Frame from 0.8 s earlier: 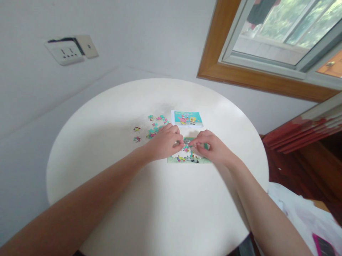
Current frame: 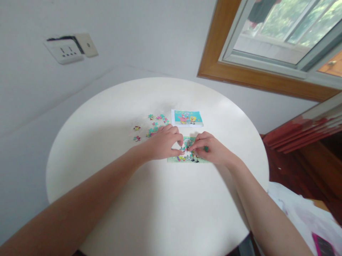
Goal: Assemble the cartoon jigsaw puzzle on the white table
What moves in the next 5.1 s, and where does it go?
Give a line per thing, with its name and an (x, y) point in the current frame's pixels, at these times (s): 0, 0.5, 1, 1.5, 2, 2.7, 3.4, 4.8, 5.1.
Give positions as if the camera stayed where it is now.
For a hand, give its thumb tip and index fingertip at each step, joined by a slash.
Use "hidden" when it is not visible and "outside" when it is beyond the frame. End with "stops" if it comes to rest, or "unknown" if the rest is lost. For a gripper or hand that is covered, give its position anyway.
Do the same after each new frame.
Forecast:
pink and teal jigsaw piece: (185, 151) (185, 151) (185, 150) (186, 150) (186, 150) (186, 150) (182, 147) (188, 137) (189, 137)
left hand: (182, 153)/(180, 146) (181, 150)/(179, 146) (181, 149)/(179, 145) (176, 142)/(176, 141) (177, 146)/(179, 143) (180, 148)/(180, 146) (179, 147)/(180, 146) (187, 137)/(184, 143) (189, 139)/(184, 145)
right hand: (197, 150)/(189, 152) (197, 150)/(188, 152) (198, 150)/(188, 152) (203, 140)/(195, 139) (202, 142)/(194, 142) (196, 149)/(188, 152) (184, 149)/(183, 148) (196, 139)/(189, 137) (199, 130)/(195, 134)

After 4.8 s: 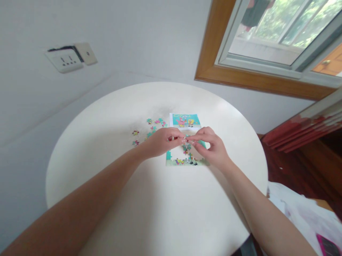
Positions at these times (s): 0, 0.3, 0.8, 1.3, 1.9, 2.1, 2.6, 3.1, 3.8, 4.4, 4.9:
pink and teal jigsaw piece: (185, 140) (186, 141) (187, 143) (188, 142) (188, 145) (188, 146) (187, 149) (187, 153) stops
left hand: (185, 140)/(182, 146) (187, 143)/(182, 149) (185, 141)/(183, 146) (186, 141)/(184, 146) (186, 142)/(182, 146) (182, 142)/(182, 143) (182, 149)/(185, 146) (181, 153)/(183, 152) stops
right hand: (193, 142)/(187, 140) (196, 134)/(193, 137) (188, 143)/(189, 151) (191, 140)/(193, 147) (190, 143)/(191, 151) (191, 144)/(193, 150) (192, 147)/(195, 153) (192, 151)/(195, 158) (191, 153)/(193, 157) (193, 156)/(191, 156) (193, 155)/(191, 157)

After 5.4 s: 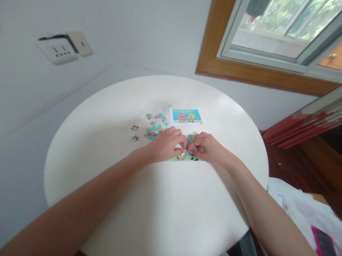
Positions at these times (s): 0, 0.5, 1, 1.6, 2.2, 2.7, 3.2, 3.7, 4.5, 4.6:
pink jigsaw piece with dark markings: (135, 138) (135, 138) (135, 138) (135, 138) (135, 138) (134, 139) (137, 140) (141, 135) (145, 138) (145, 137)
left hand: (183, 150)/(184, 150) (182, 146)/(184, 147) (180, 147)/(186, 152) (151, 119)/(154, 119) (139, 121)/(136, 125) (132, 141)/(134, 135) (135, 141)/(135, 142) (142, 137)/(143, 136) (145, 141)/(143, 137) (147, 140)/(145, 137)
right hand: (192, 151)/(189, 153) (201, 133)/(197, 132) (201, 132)/(197, 132) (201, 132)/(197, 133) stops

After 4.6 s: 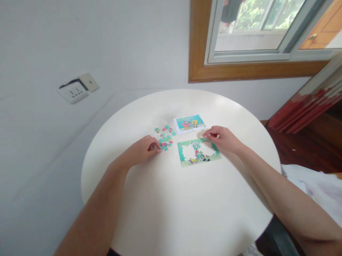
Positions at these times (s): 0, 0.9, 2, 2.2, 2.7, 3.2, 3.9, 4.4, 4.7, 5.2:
pink jigsaw piece with dark markings: (159, 149) (161, 150) (160, 149) (160, 150) (161, 150) (163, 148) (194, 138) (201, 140) (198, 144) (193, 150)
left hand: (161, 151)/(158, 149) (159, 153)/(161, 152) (158, 151)/(158, 150) (158, 151)/(158, 150) (159, 151)/(159, 151) (160, 149)/(158, 151) (185, 153)/(186, 151) (186, 154)/(190, 148) (179, 149)/(183, 144) (181, 152)/(185, 147)
right hand: (207, 136)/(203, 138) (207, 137)/(203, 139) (163, 152)/(166, 148) (165, 149)/(166, 149) (165, 150)/(164, 149) (164, 147)/(165, 145) (195, 137)/(197, 142) (202, 138)/(204, 142) (200, 144)/(201, 147) (195, 151)/(195, 154)

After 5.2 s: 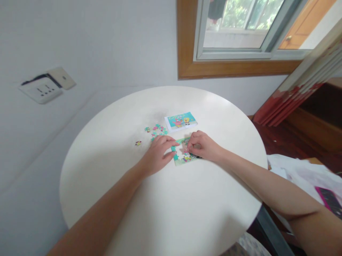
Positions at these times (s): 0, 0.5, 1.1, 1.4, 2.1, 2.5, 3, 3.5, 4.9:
pink jigsaw piece with dark markings: (186, 148) (184, 146) (195, 140) (194, 142) (194, 142) (190, 140) (181, 146) (181, 147) (187, 150)
left hand: (174, 152)/(178, 146) (175, 153)/(179, 146) (174, 152)/(180, 146) (174, 152)/(179, 146) (174, 152)/(179, 146) (177, 151)/(181, 147) (177, 145)/(178, 149) (179, 145)/(178, 151) (183, 146)/(182, 148)
right hand: (188, 149)/(189, 152) (188, 145)/(188, 148) (195, 139)/(198, 141) (194, 140)/(197, 144) (194, 141)/(198, 145) (192, 140)/(195, 145) (182, 147)/(183, 150) (183, 144)/(186, 151) (196, 149)/(191, 150)

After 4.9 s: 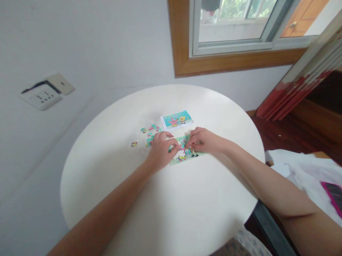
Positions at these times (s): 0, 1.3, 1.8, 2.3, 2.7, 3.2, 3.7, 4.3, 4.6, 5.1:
left hand: (178, 145)/(177, 148) (169, 150)/(179, 150) (169, 152)/(180, 149) (141, 133)/(144, 129) (141, 134)/(143, 126) (135, 133)/(144, 128) (140, 135)/(142, 128) (143, 136)/(146, 130) (140, 138)/(143, 135) (132, 136)/(138, 130)
right hand: (191, 148)/(186, 149) (193, 142)/(185, 144) (195, 141)/(186, 143) (195, 139)/(187, 141) (196, 138)/(189, 140) (196, 139)/(188, 140) (197, 139)/(189, 141) (186, 136)/(178, 136) (156, 133)/(152, 131) (147, 131)/(148, 129)

